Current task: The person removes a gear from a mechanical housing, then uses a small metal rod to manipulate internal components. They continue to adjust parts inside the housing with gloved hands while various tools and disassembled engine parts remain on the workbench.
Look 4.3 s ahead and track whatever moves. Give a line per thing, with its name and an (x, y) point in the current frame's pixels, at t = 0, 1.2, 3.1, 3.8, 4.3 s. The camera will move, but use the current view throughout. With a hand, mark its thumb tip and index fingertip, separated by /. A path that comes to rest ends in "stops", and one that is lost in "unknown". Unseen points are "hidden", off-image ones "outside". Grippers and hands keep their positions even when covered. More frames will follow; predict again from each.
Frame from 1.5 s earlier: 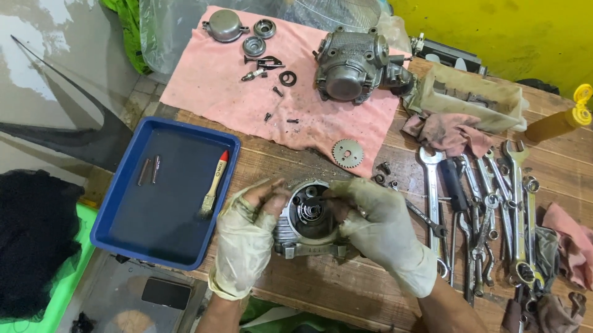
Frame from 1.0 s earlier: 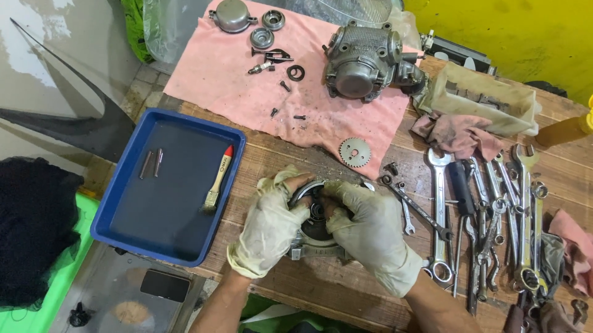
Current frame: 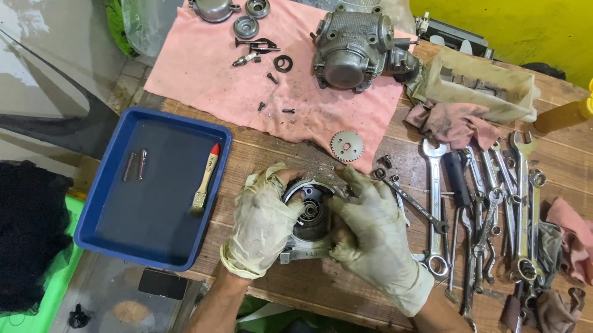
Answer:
right hand: (340, 217)/(333, 191) (378, 285)/(376, 273) (407, 256)/(402, 221) (270, 107)/(256, 98) (274, 113)/(256, 103)

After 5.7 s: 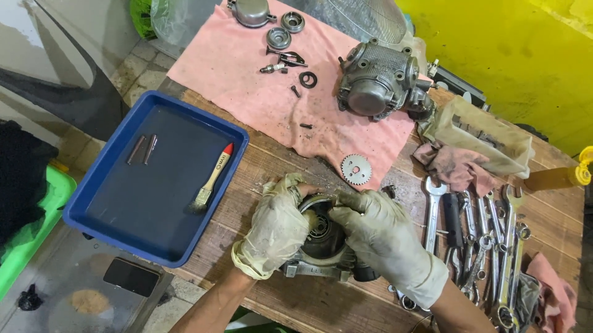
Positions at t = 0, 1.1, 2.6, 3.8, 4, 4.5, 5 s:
right hand: (347, 215)/(333, 210) (319, 215)/(320, 204) (342, 219)/(327, 206) (348, 225)/(328, 212) (342, 224)/(331, 217) (334, 219)/(325, 218) (344, 223)/(333, 218)

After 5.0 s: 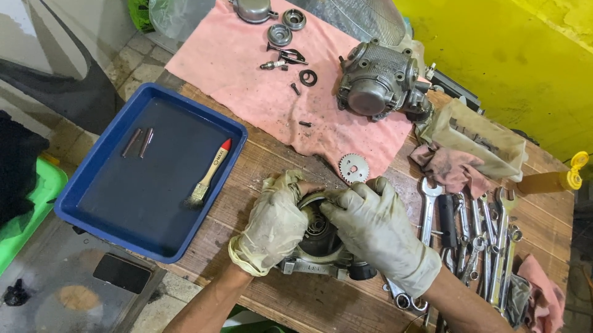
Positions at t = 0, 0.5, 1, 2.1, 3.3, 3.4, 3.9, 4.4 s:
right hand: (342, 221)/(332, 215) (339, 217)/(333, 216) (342, 222)/(332, 211) (328, 216)/(326, 221) (327, 213)/(324, 213) (331, 212)/(322, 207) (335, 215)/(331, 214) (385, 187)/(383, 178)

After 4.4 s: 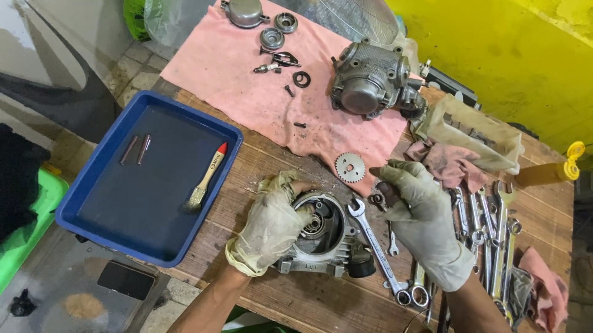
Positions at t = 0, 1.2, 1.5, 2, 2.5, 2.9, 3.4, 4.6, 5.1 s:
thin metal rod screwdriver: hidden (443, 280) (443, 280) (440, 280) (455, 278) (469, 276) (384, 214) (358, 214) (364, 220)
right hand: (376, 183)/(373, 173) (454, 271)/(458, 253) (462, 274)/(467, 261) (441, 278)/(446, 265) (435, 280)/(445, 275) (474, 282)/(473, 264) (383, 221)/(389, 205) (400, 210)/(369, 181) (377, 222)/(386, 187)

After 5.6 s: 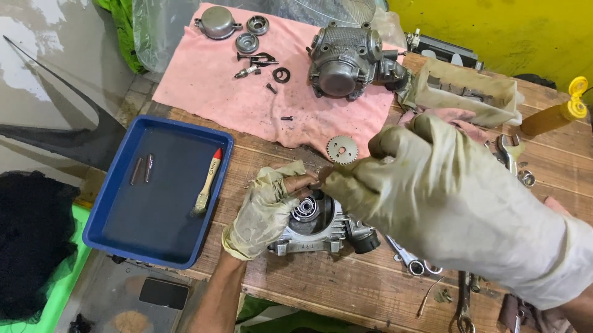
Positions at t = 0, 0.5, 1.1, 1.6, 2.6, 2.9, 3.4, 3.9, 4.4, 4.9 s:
left hand: (305, 198)/(306, 169) (308, 200)/(308, 172) (277, 184)/(305, 169) (287, 183)/(303, 165) (276, 184)/(300, 168) (307, 200)/(302, 169) (304, 193)/(302, 167) (309, 198)/(305, 168) (287, 179)/(302, 166) (312, 193)/(309, 170)
right hand: (371, 174)/(330, 162) (336, 175)/(363, 206) (346, 164)/(318, 156) (354, 211)/(324, 179) (357, 176)/(319, 164) (342, 164)/(387, 190) (373, 186)/(333, 182) (342, 184)/(351, 218) (351, 177)/(309, 173) (338, 191)/(373, 213)

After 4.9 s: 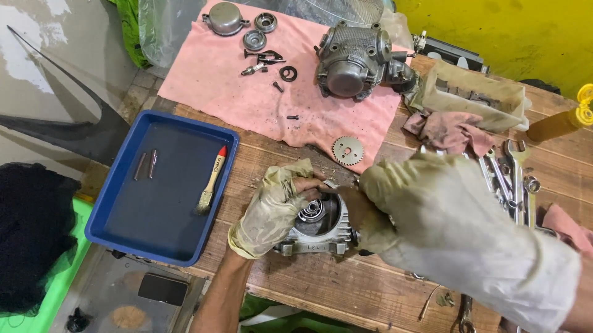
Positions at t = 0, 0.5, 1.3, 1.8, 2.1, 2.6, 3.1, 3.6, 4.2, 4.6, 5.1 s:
left hand: (319, 195)/(317, 171) (280, 174)/(308, 169) (311, 200)/(306, 169) (310, 199)/(309, 167) (309, 196)/(307, 170) (296, 181)/(312, 166) (304, 193)/(307, 169) (312, 199)/(310, 168) (316, 195)/(320, 181) (291, 183)/(305, 168) (306, 194)/(307, 169)
right hand: (352, 194)/(387, 218) (359, 202)/(358, 182) (350, 175)/(358, 159) (361, 207)/(330, 161) (378, 202)/(347, 190) (343, 189)/(368, 196) (369, 177)/(370, 172) (359, 221)/(334, 168) (350, 179)/(372, 219) (357, 194)/(350, 165) (355, 211)/(347, 172)

